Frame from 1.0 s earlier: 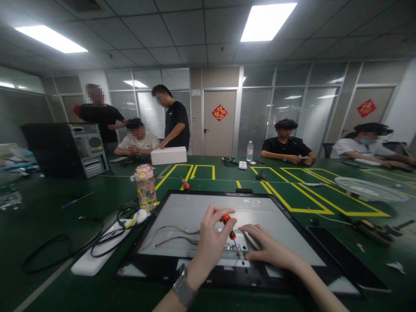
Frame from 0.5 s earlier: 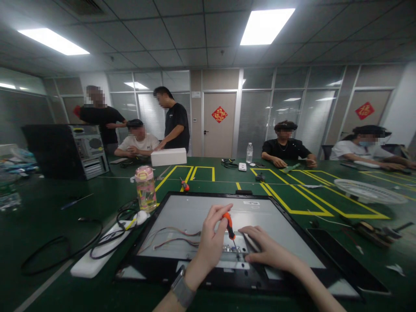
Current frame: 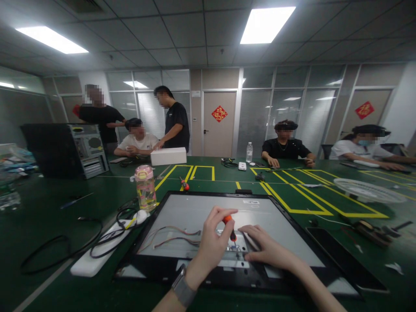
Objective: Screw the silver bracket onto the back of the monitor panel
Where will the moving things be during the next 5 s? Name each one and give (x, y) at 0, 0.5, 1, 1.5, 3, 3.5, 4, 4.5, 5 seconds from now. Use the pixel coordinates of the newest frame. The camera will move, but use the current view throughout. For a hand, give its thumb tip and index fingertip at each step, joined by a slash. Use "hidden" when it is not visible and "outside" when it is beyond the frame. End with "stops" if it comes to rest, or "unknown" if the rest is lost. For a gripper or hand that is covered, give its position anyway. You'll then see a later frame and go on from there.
left hand: (230, 220)/(236, 213) (230, 218)/(236, 212) (229, 219)/(237, 212) (232, 222)/(235, 215) (230, 224)/(235, 214) (233, 228)/(237, 213) (229, 227)/(236, 207) (230, 223)/(234, 210) (226, 219)/(227, 202)

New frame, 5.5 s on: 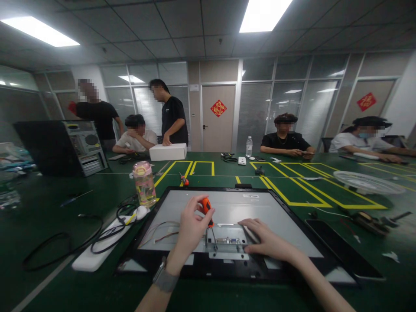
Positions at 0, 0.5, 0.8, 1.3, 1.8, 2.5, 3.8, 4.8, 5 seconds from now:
left hand: (211, 208)/(207, 197) (212, 210)/(211, 199) (213, 212)/(216, 203) (208, 206)/(212, 197) (207, 206)/(213, 197) (208, 204)/(214, 199) (208, 208)/(217, 199) (212, 209)/(216, 200) (211, 208)/(215, 204)

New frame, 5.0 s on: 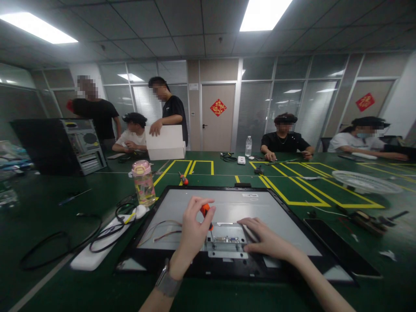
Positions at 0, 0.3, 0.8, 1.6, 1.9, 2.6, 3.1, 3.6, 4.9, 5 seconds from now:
orange and black screwdriver: (209, 221) (209, 221) (211, 220) (208, 221) (209, 220) (209, 221) (214, 219) (221, 219) (235, 223) (233, 221)
left hand: (211, 207)/(214, 203) (206, 206)/(213, 202) (211, 207)/(212, 201) (208, 204)/(212, 200) (209, 204)/(213, 201) (205, 203)/(214, 202) (214, 212)/(216, 196) (219, 211)/(215, 203) (236, 209)/(241, 203) (233, 208)/(237, 202)

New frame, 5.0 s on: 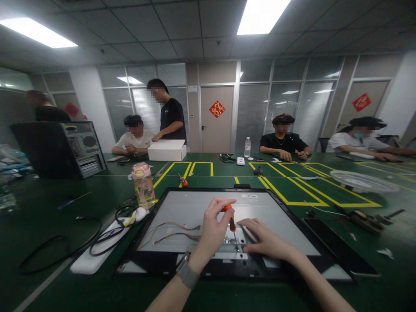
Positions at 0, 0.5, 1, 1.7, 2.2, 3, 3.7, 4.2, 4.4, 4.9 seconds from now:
left hand: (232, 209)/(236, 203) (230, 215)/(233, 203) (227, 212)/(232, 201) (231, 215)/(231, 203) (227, 212)/(231, 198) (233, 218)/(236, 207) (232, 217)/(235, 205) (230, 213)/(234, 209) (228, 211)/(234, 205) (226, 209)/(232, 203)

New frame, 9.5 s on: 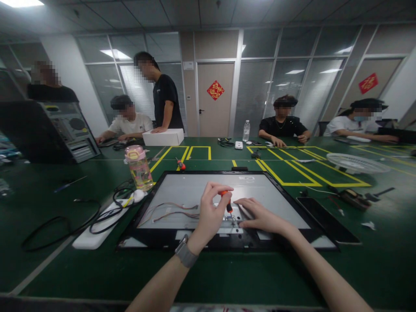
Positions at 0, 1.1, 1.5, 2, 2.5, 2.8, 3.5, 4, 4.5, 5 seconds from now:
left hand: (228, 192)/(233, 190) (225, 189)/(229, 185) (227, 192)/(230, 185) (223, 189)/(230, 183) (228, 191)/(230, 190) (220, 188)/(226, 180) (226, 190)/(229, 185) stops

